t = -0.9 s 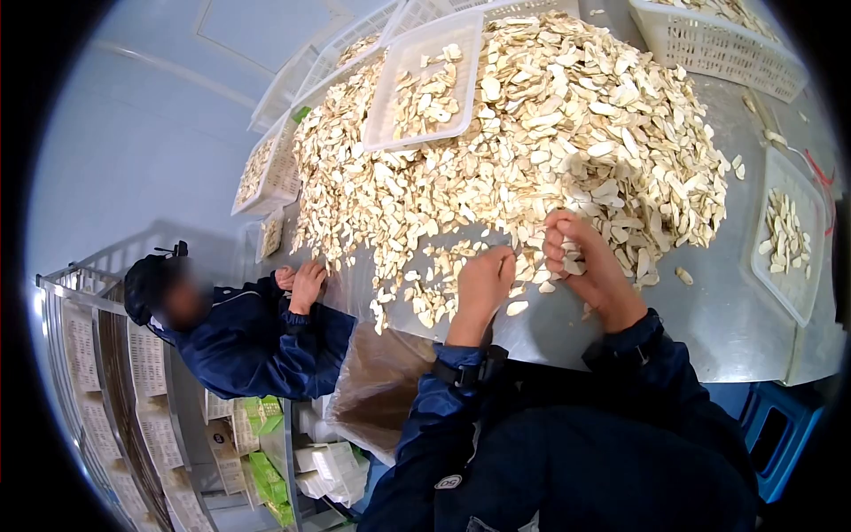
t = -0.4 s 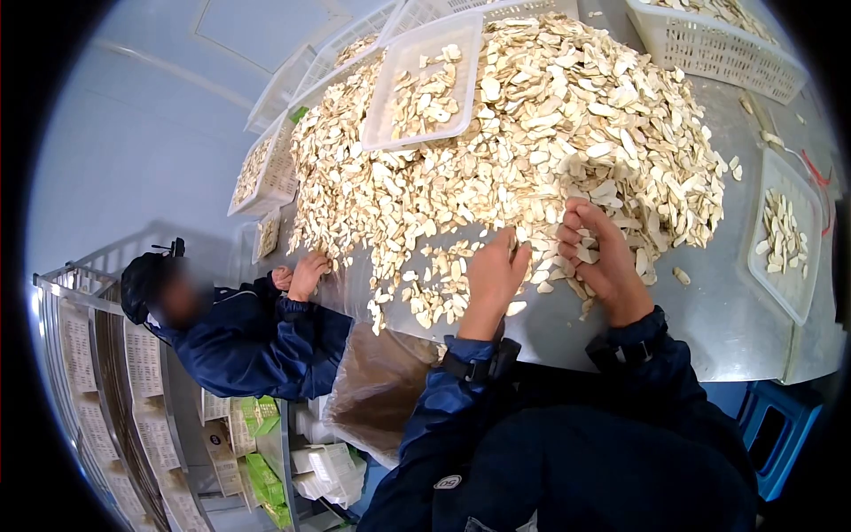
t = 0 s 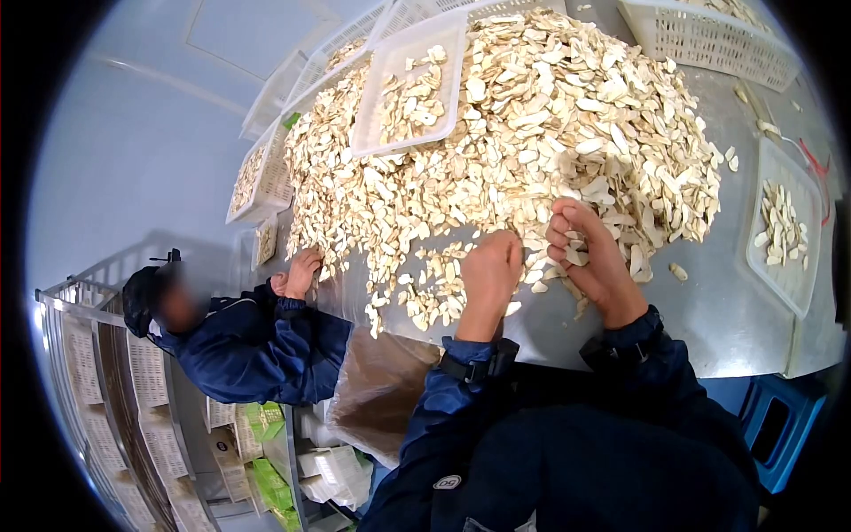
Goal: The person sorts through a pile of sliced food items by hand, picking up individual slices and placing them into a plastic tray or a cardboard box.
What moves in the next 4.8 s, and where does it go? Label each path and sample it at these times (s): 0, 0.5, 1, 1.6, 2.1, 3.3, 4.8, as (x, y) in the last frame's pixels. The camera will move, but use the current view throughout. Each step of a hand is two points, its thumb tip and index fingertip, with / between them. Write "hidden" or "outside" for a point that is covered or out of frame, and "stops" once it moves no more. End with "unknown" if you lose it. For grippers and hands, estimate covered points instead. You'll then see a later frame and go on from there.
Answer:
handful of pale dried slices: (576, 249) (575, 248) (573, 250) (570, 252) (567, 255) (563, 257) (559, 262)
small pale dried slice: hidden (528, 251) (498, 244) (513, 265) (515, 264) hidden hidden
left hand: (519, 243)/(512, 237) (526, 255)/(525, 248) (497, 251)/(503, 255) (518, 269)/(508, 261) (518, 271)/(512, 259) (487, 260)/(487, 253) (497, 296)/(489, 286)
right hand: (567, 210)/(556, 208) (566, 211)/(556, 209) (564, 212)/(554, 210) (561, 215)/(551, 213) (557, 218)/(546, 217) (550, 223)/(542, 223) (545, 228)/(536, 227)

